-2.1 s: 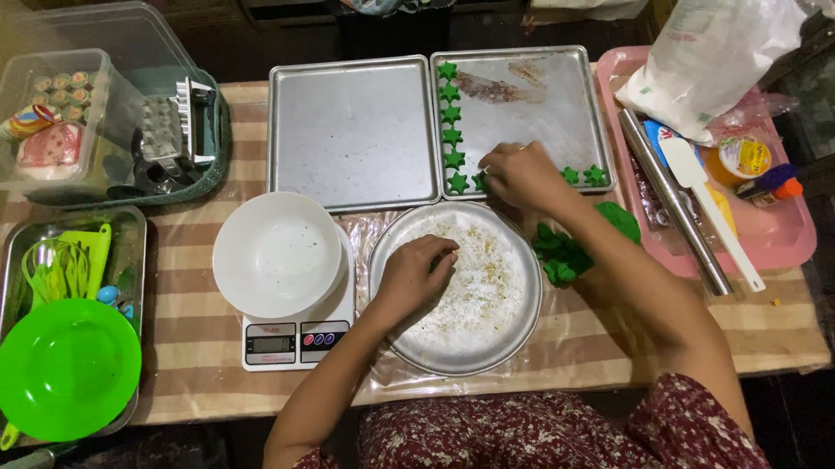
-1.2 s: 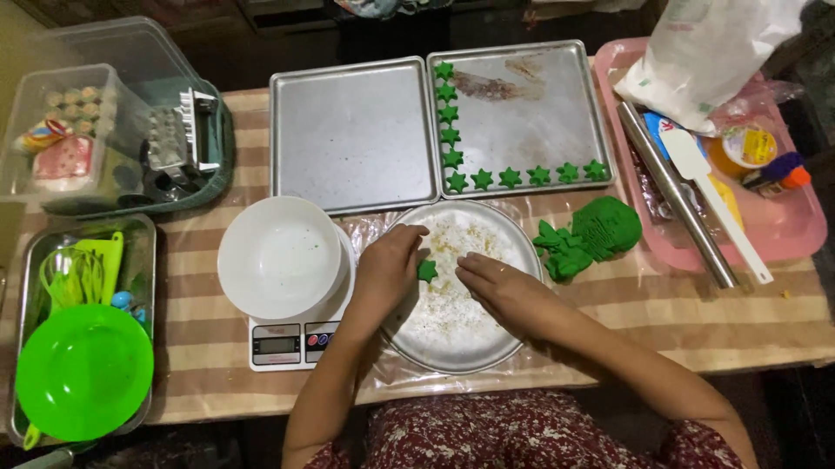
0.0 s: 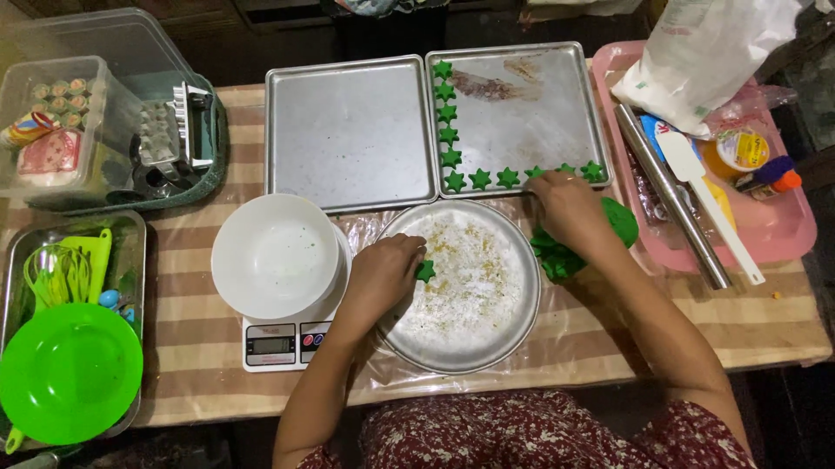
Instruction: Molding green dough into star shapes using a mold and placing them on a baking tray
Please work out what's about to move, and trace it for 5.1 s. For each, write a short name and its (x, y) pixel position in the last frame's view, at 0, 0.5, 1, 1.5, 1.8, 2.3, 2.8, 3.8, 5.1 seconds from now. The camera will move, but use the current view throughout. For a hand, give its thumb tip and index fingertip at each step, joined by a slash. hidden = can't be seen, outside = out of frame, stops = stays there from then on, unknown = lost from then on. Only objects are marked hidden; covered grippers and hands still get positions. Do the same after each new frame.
green dough star: (425, 271) (425, 271) (425, 272) (426, 272) (425, 271) (430, 273) (456, 272) (455, 267) (459, 266)
left hand: (417, 260)/(422, 249) (419, 260)/(425, 252) (419, 264)/(425, 254) (419, 265)/(425, 254) (417, 261)/(422, 250) (429, 283)/(431, 265) (438, 279)/(435, 269) (446, 269)/(443, 268) (451, 267)/(451, 264)
right hand: (542, 205)/(531, 188) (587, 188)/(572, 172) (594, 184)/(581, 183) (588, 186)/(576, 179) (581, 184)/(563, 176) (475, 262)/(462, 252) (466, 264)/(457, 255) (463, 265)/(459, 259) (470, 265)/(464, 258)

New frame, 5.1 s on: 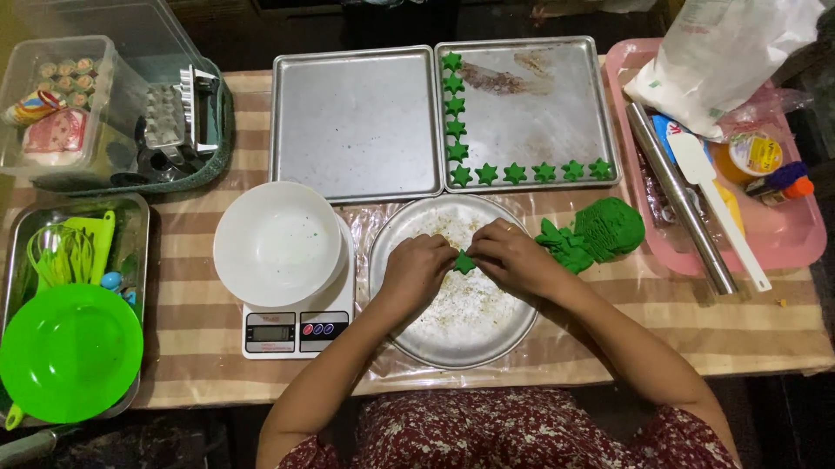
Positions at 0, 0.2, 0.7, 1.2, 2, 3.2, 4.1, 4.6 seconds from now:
green dough star: (463, 263) (464, 263) (463, 254) (461, 252) (461, 253) (492, 193) (481, 148) (482, 148)
left hand: (455, 264)/(455, 261) (456, 261)/(452, 263) (456, 264)/(449, 265) (455, 264)/(449, 266) (452, 256)/(453, 255) (454, 245)/(457, 242) (454, 251)/(456, 247) (456, 252)/(458, 250)
right hand: (474, 263)/(469, 255) (471, 262)/(468, 257) (470, 267)/(478, 259) (466, 261)/(474, 259) (472, 256)/(472, 248) (492, 207)/(491, 187) (488, 144)/(486, 128) (485, 148)/(485, 133)

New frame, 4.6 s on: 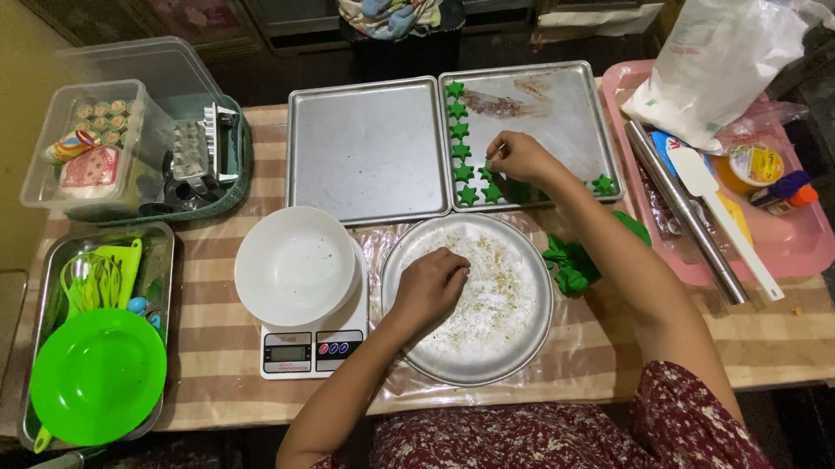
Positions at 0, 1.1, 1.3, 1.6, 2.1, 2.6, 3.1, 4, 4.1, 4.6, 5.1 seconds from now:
clump of green dough scraps: (569, 264) (569, 264) (569, 264) (562, 269) (550, 277) (537, 286) (473, 284) (462, 287) (472, 288) (474, 302) (478, 295)
left hand: (465, 271)/(468, 269) (466, 270)/(468, 266) (470, 272)/(471, 269) (473, 272)/(474, 270) (473, 281)/(474, 278) (480, 251)/(508, 242) (468, 229)/(498, 225) (456, 235)/(462, 264) (477, 250)/(484, 263) (441, 248)/(487, 231) (481, 259)/(492, 281)
right hand: (490, 171)/(489, 157) (513, 167)/(507, 162) (584, 238)/(569, 219) (539, 272)/(545, 243) (542, 268)/(564, 285) (546, 232)/(555, 272) (483, 254)/(463, 239) (460, 313)/(453, 265) (467, 308)/(461, 264) (486, 278)/(464, 301) (491, 291)/(484, 262)

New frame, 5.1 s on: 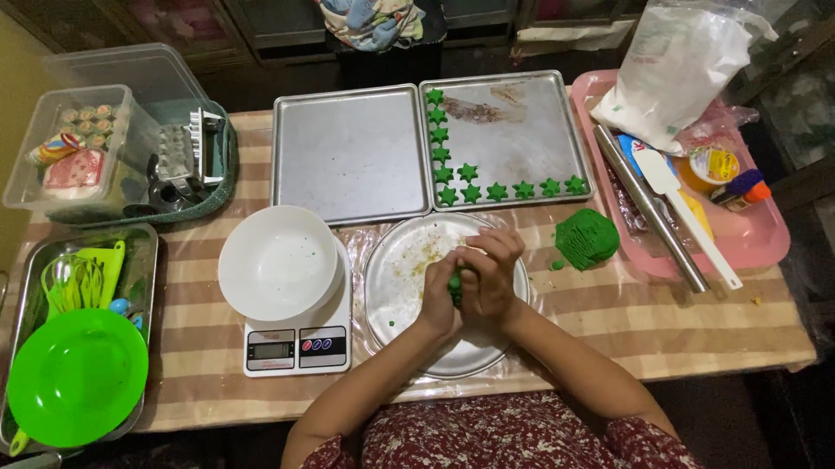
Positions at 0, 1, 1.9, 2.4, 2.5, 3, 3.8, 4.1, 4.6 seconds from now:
clump of green dough scraps: (454, 284) hidden (295, 270) stops
white spatula: (680, 207) (680, 207) (680, 207) (680, 207) (680, 207) (680, 207) (675, 192) (676, 197) (726, 200)
tiny green dough bit: (557, 264) (557, 264) (557, 264) (557, 264) (557, 264) (558, 262) (558, 260) (502, 255) (417, 248)
left hand: (456, 249)/(466, 270) (320, 218)/(308, 212) (486, 271)/(484, 262) (468, 305)/(474, 300) (468, 303)/(466, 303) (461, 297)/(466, 293) (540, 275)/(540, 269) (548, 258)/(553, 269) (296, 266)/(297, 248)
right hand: (464, 276)/(457, 249) (455, 228)/(474, 264) (493, 206)/(465, 223) (496, 197)/(473, 220) (495, 199)/(476, 220) (505, 193)/(488, 213) (669, 224)/(667, 209) (679, 222)/(688, 203) (717, 207)/(736, 194)

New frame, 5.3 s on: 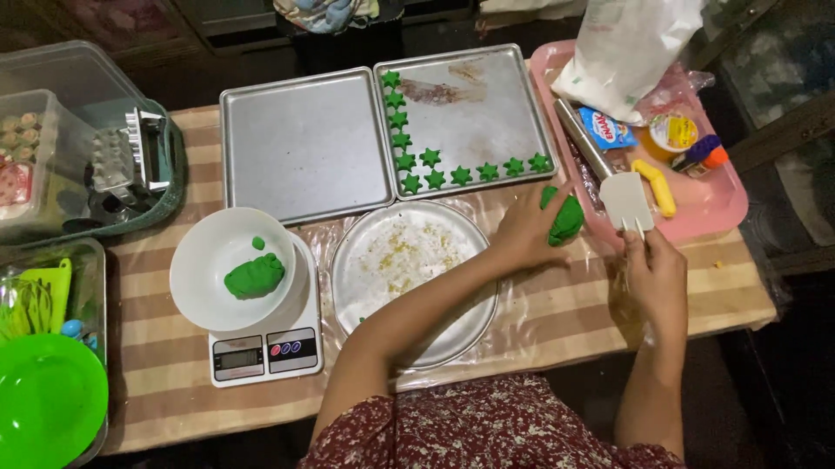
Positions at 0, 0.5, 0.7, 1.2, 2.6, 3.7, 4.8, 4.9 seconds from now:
white spatula: (637, 244) (613, 250) (607, 248) (588, 260) (611, 271) (592, 267) (574, 259) (569, 258)
small green dough chunk: hidden hidden hidden hidden (485, 214) (235, 247) stops
left hand: (573, 264)/(573, 181) (555, 256)/(566, 182) (547, 259)/(548, 184) (540, 256)/(524, 243) (476, 222)/(497, 222) (446, 250)/(458, 254) (517, 257)/(518, 248) (515, 252)/(515, 243)
right hand: (631, 235)/(623, 236) (607, 233)/(608, 253) (589, 238)/(606, 255) (573, 248)/(589, 264) (605, 255)/(609, 279) (585, 254)/(593, 276) (564, 248)/(574, 262) (561, 248)/(572, 264)

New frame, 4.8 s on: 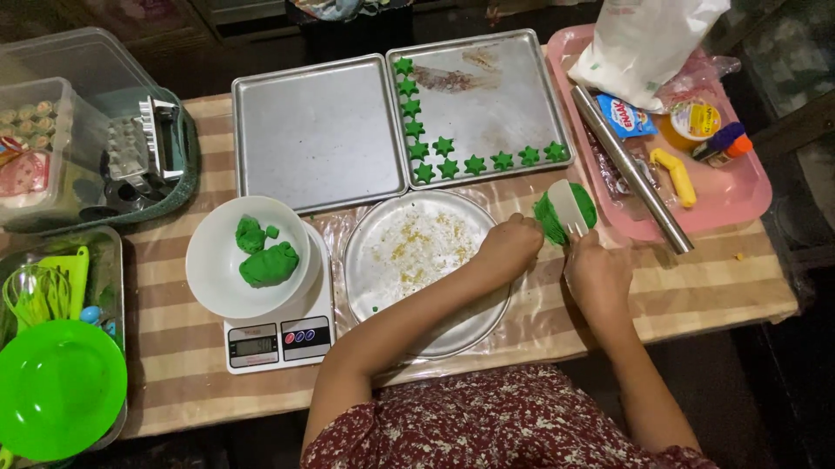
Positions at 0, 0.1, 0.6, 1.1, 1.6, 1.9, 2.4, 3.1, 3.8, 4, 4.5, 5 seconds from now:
white spatula: (586, 250) (581, 249) (574, 256) (580, 268) (605, 256) (594, 255) (602, 255) (601, 254) (582, 253) (572, 256) (586, 257) (577, 252)
green dough sliver: hidden hidden (551, 227) (484, 214) (384, 195) hidden hidden hidden hidden hidden hidden hidden
left hand: (528, 247)/(529, 239) (526, 242)/(527, 233) (541, 253)/(535, 215) (537, 243)/(537, 239) (382, 205)/(378, 213) (249, 255)/(245, 252) (534, 261)/(537, 269) (527, 254)/(521, 253) (531, 253)/(528, 243) (525, 251)/(525, 237) (531, 255)/(522, 216) (533, 255)/(521, 216)
right hand: (576, 239)/(587, 253) (573, 239)/(584, 255) (563, 253)/(578, 265) (568, 262)/(579, 280) (598, 247)/(601, 263) (585, 248)/(590, 260) (592, 244)/(596, 257) (595, 249)/(601, 262) (573, 241)/(584, 256) (564, 248)/(577, 260) (575, 247)/(588, 255) (565, 242)/(577, 256)

